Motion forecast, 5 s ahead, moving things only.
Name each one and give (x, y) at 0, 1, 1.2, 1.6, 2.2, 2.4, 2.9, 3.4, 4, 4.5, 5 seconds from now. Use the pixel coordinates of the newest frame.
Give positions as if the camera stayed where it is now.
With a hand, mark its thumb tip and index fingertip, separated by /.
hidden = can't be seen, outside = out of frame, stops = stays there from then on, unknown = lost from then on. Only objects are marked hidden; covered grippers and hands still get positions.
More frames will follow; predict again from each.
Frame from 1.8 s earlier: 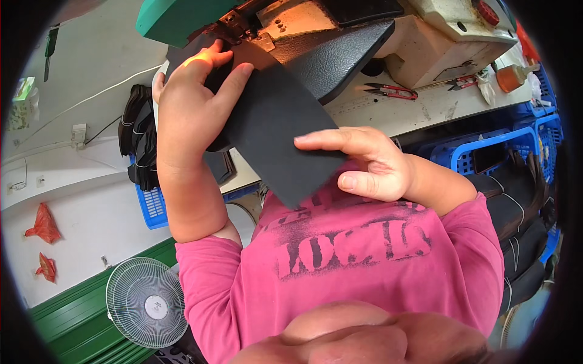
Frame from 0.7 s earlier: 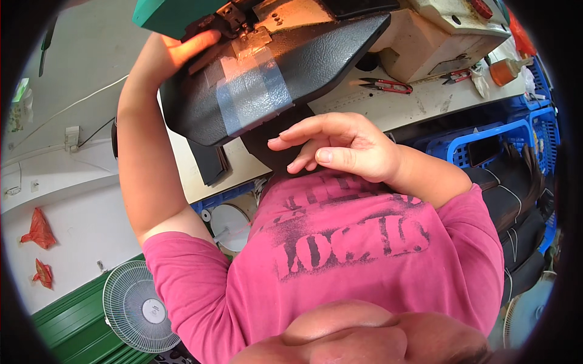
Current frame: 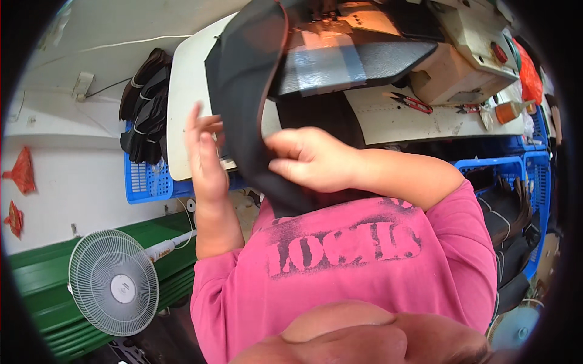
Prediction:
black fabric panel: (248, 96) (222, 96) (226, 99) (248, 130) stops
black fabric panel: (317, 111) (317, 111) (317, 111) (317, 111) (317, 104) (306, 115) (138, 128) (289, 122) (325, 128) (327, 126) (327, 113)
left hand: (208, 137)/(206, 106) (224, 63)/(217, 56) (220, 70)/(206, 65) (239, 134)/(233, 123) (314, 142)/(316, 130) (283, 111)/(285, 108) (93, 160)/(71, 146) (267, 27)/(273, 7) (319, 43)/(307, 27) (322, 45)/(305, 31) (322, 39)/(305, 27)
right hand: (274, 166)/(257, 153) (247, 130)/(243, 117) (231, 131)/(221, 111) (343, 144)/(337, 133) (340, 137)/(342, 130) (324, 127)/(323, 109) (318, 139)/(309, 113) (321, 134)/(286, 156) (363, 212)/(354, 209) (363, 215)/(363, 210) (375, 182)/(375, 180)

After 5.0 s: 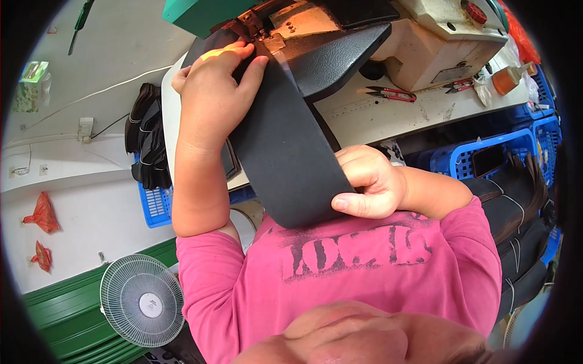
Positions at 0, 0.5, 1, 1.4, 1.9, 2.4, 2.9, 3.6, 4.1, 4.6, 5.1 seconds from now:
black fabric panel: (281, 136) (279, 115) (266, 85) (236, 65) (216, 38) (224, 112) (193, 173) (221, 122) (211, 133) stops
black fabric panel: (307, 142) (307, 142) (307, 142) (307, 142) (307, 142) (307, 142) (307, 142) (307, 142) (307, 142) (256, 155) (262, 168)
left hand: (261, 61)/(246, 51) (255, 63)/(240, 53) (269, 86)/(246, 61) (254, 73)/(233, 44) (232, 40)/(223, 24) (249, 192)/(238, 152) (166, 147)/(159, 116) (206, 90)/(199, 82) (211, 119)/(202, 112) (289, 171)/(289, 157) (259, 142)/(259, 134)
right hand: (334, 203)/(337, 198) (331, 162)/(321, 166) (293, 120)/(284, 129) (303, 119)/(292, 129) (310, 115)/(300, 127) (256, 161)/(246, 152) (231, 211)/(223, 205) (233, 158)/(234, 138) (259, 182)/(245, 172) (317, 158)/(310, 146) (292, 140)/(283, 119)

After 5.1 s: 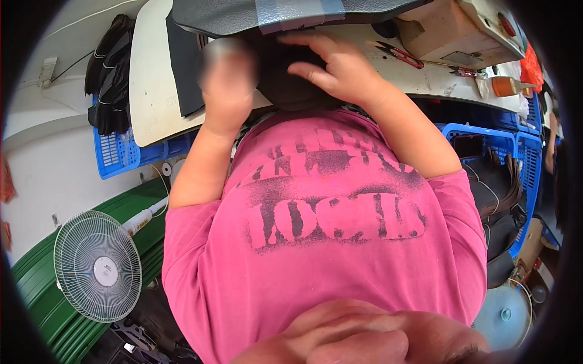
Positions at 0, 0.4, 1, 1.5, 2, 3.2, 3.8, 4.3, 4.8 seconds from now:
black fabric panel: (282, 73) (259, 190) (270, 63) (320, 48) (332, 50) outside outside outside (188, 65)
left hand: (254, 66)/(255, 57) (200, 293)/(194, 273) outside outside outside (300, 8)/outside outside outside (165, 90)/(157, 61)
right hand: (294, 69)/(289, 45) (287, 99)/(286, 39) (295, 132)/(270, 129) (347, 103)/(311, 97) (361, 118)/(333, 116) (350, 29)/(336, 45) (352, 38)/(332, 47) (349, 48)/(330, 56) (224, 108)/(205, 101)

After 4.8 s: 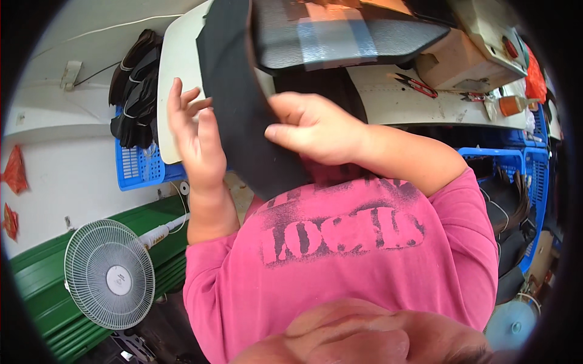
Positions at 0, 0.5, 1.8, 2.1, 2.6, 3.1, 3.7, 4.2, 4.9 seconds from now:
black fabric panel: (239, 91) (207, 86) (221, 88) stops
black fabric panel: (319, 84) (319, 84) (319, 84) (317, 88) (315, 86) (310, 86) (312, 87) (309, 89) (155, 92)
left hand: (212, 112)/(198, 81) (183, 47)/(173, 35) (308, 130)/(310, 110) (309, 130)/(313, 111) (303, 128)/(312, 113) (327, 136)/(315, 113) (319, 131)/(315, 111) (321, 135)/(310, 111) (97, 137)/(88, 126)
right hand: (267, 135)/(247, 126) (227, 116)/(224, 77) (347, 129)/(342, 110) (342, 124)/(335, 112) (349, 122)/(340, 115) (344, 116)/(344, 111) (343, 110)/(334, 104) (333, 99)/(334, 99) (321, 113)/(308, 83)

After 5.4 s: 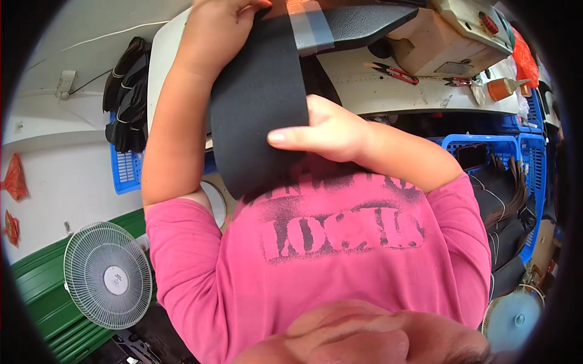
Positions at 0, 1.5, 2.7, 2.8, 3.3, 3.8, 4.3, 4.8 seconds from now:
black fabric panel: (260, 100) (318, 82) (285, 17) (272, 13) outside (242, 61) (163, 124) (205, 84)
left hand: (256, 6)/(258, 2) (291, 9)/outside (285, 20)/outside (271, 15)/outside outside (248, 112)/(241, 73) (145, 78)/(152, 56) (194, 43)/(189, 39)
right hand: (270, 144)/(246, 135) (351, 136)/(322, 122) (324, 65)/(293, 72) (324, 71)/(293, 76) (326, 80)/(299, 83) (266, 91)/(245, 92) (216, 155)/(196, 147) (219, 108)/(215, 87)

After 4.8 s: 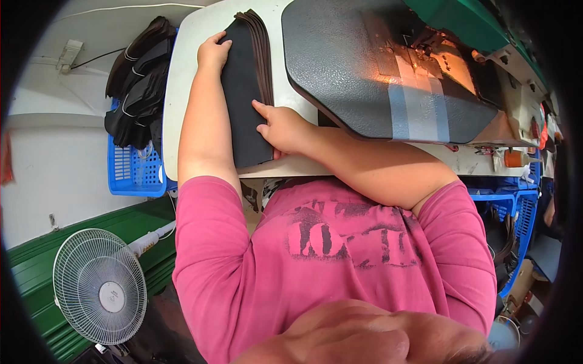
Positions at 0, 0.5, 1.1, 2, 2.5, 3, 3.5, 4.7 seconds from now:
black fabric panel: (244, 96) (241, 96) (297, 151) stops
black fabric panel: (332, 123) (332, 123) (371, 143) (371, 319) (404, 190) (424, 183) (419, 178) (436, 137)
left hand: (231, 40)/(224, 34) (229, 58)/(216, 49) (348, 175)/(355, 161) outside (392, 55)/(406, 49) (410, 75)/(403, 47) (408, 71)/(391, 43) (405, 78)/(381, 46)
right hand: (260, 131)/(256, 102) (291, 182)/(274, 166) (376, 176)/(373, 160) (353, 199)/(357, 141) (386, 239)/(363, 228) (431, 209)/(404, 186) (412, 221)/(392, 203) (436, 163)/(416, 168)

